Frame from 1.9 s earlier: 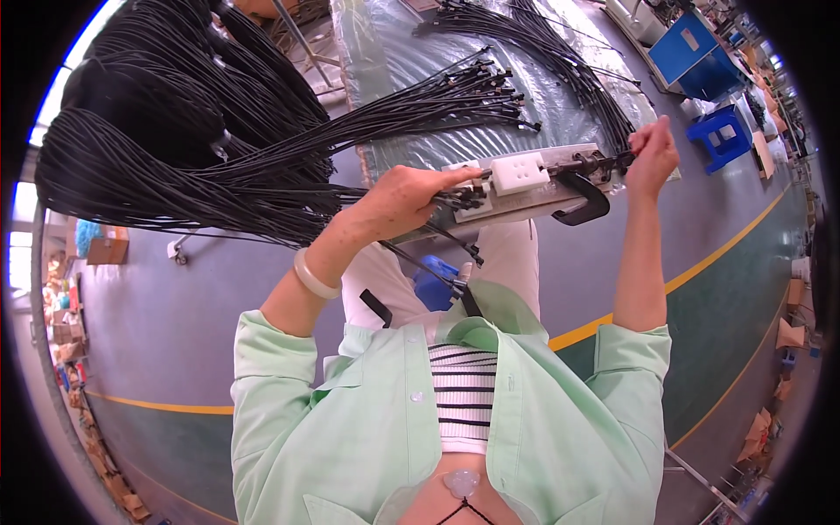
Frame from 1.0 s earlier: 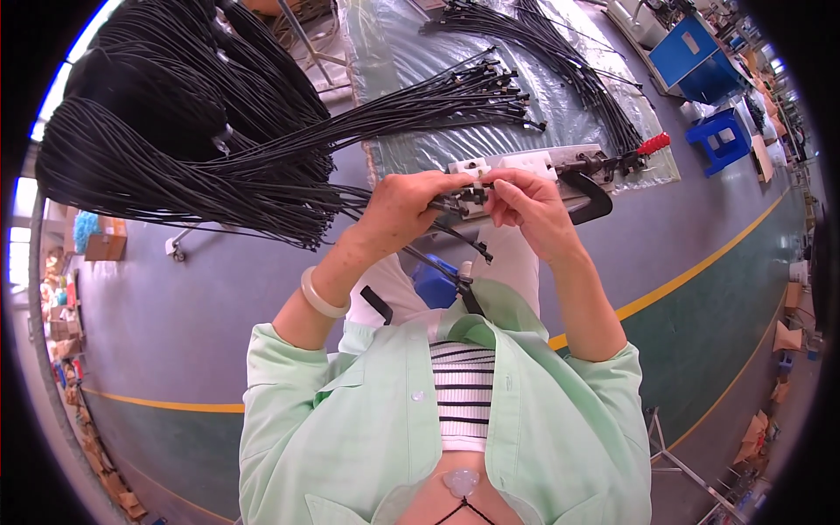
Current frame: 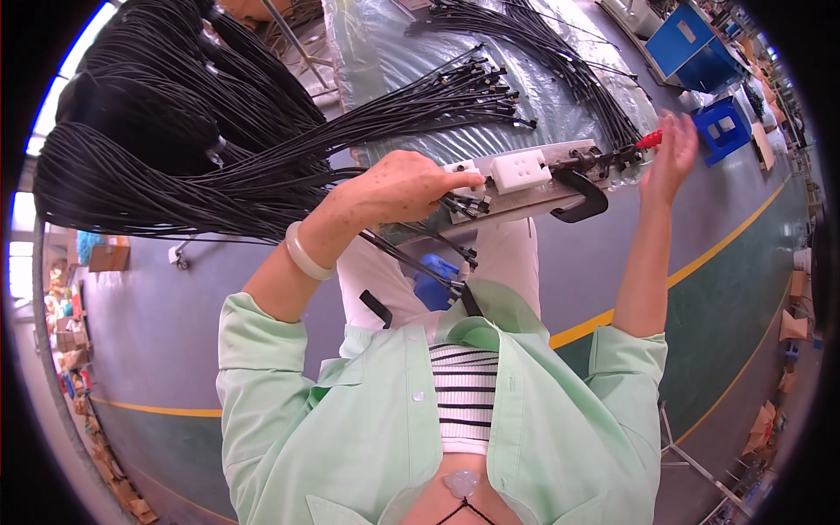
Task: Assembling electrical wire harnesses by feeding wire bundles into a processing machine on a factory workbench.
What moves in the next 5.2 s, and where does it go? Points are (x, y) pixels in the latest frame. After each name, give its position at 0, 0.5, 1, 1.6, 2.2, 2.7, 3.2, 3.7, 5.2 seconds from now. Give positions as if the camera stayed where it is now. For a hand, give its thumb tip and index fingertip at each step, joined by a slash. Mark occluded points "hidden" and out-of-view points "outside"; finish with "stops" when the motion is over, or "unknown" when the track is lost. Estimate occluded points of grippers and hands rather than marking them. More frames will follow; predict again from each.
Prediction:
bunch of black cables with connectors: (449, 201) (438, 197) (454, 204) (433, 205) (443, 205) (439, 199) (434, 206) (447, 201) (446, 207)
left hand: (424, 193)/(486, 179) (428, 207)/(475, 185) (447, 216)/(461, 200) (446, 215)/(450, 211) (432, 206)/(458, 175) (433, 213)/(459, 176) (424, 204)/(463, 171) (416, 201)/(474, 180) (427, 198)/(475, 177)
right hand: (660, 115)/(666, 111) (649, 118)/(638, 118) (462, 217)/(460, 198) (485, 189)/(484, 178) (487, 186)/(488, 174) (474, 195)/(472, 174) (484, 193)/(482, 173) (622, 130)/(642, 118) (551, 153)/(557, 140)

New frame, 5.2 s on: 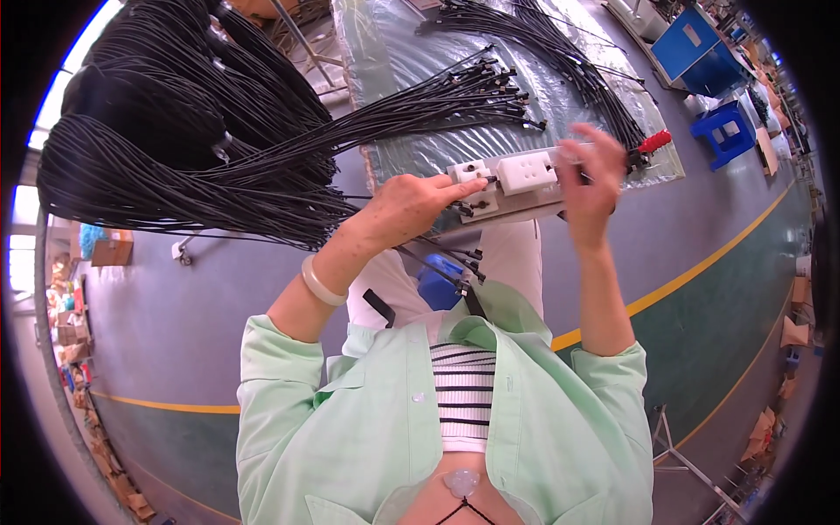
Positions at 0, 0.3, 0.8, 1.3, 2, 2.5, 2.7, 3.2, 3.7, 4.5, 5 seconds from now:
red-handled toggle clamp lever: (654, 142) (650, 145) (640, 145) (648, 142) (648, 142) (629, 137) (621, 141) (648, 144) stops
bunch of black cables with connectors: (455, 207) (465, 203) (453, 201) (460, 220) (456, 198) (467, 203) (467, 204) (443, 233) (434, 254) (424, 247) (424, 255)
left hand: (437, 198)/(485, 178) (443, 195)/(489, 180) (442, 202)/(485, 180) (462, 235)/(486, 213) (440, 197)/(486, 175) (440, 198)/(486, 183) (440, 200)/(485, 182) (454, 230)/(487, 207) (438, 214)/(468, 188) (438, 194)/(487, 182) (450, 225)/(487, 195)
right hand: (560, 156)/(568, 143) (666, 128)/(671, 124) (653, 123)/(639, 129) (486, 216)/(480, 201) (512, 176)/(513, 159) (648, 121)/(640, 117) (611, 130)/(611, 141) (623, 135)/(631, 126) (488, 196)/(486, 185) (658, 124)/(656, 121) (672, 124)/(658, 129)

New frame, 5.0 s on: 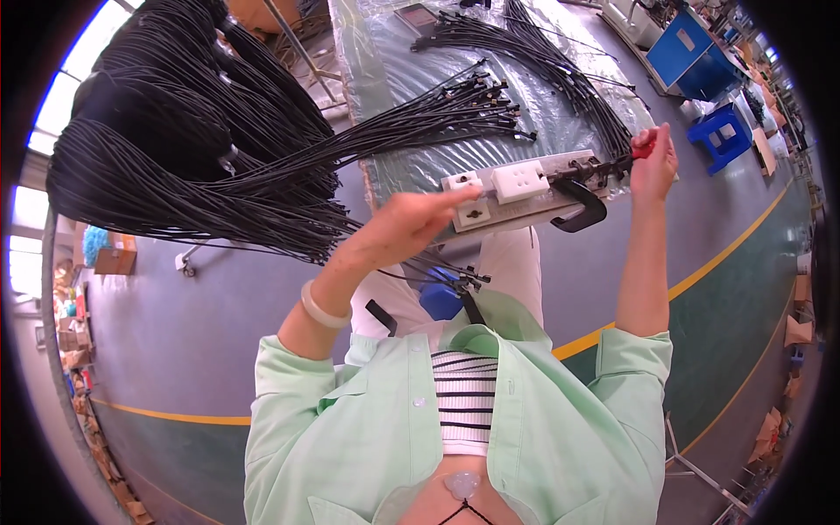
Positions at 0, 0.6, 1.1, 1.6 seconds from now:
bunch of black cables with connectors: (420, 262) (402, 248) stops
bunch of black cables with connectors: hidden (417, 121) (421, 87) (439, 182)
left hand: (445, 234)/(480, 204) (391, 157)/(392, 130) (407, 103)/(411, 112) (417, 192)/(431, 190)
right hand: (661, 127)/(647, 133) (674, 174)/(682, 167) (656, 179)/(659, 170) (480, 156)/(458, 149)

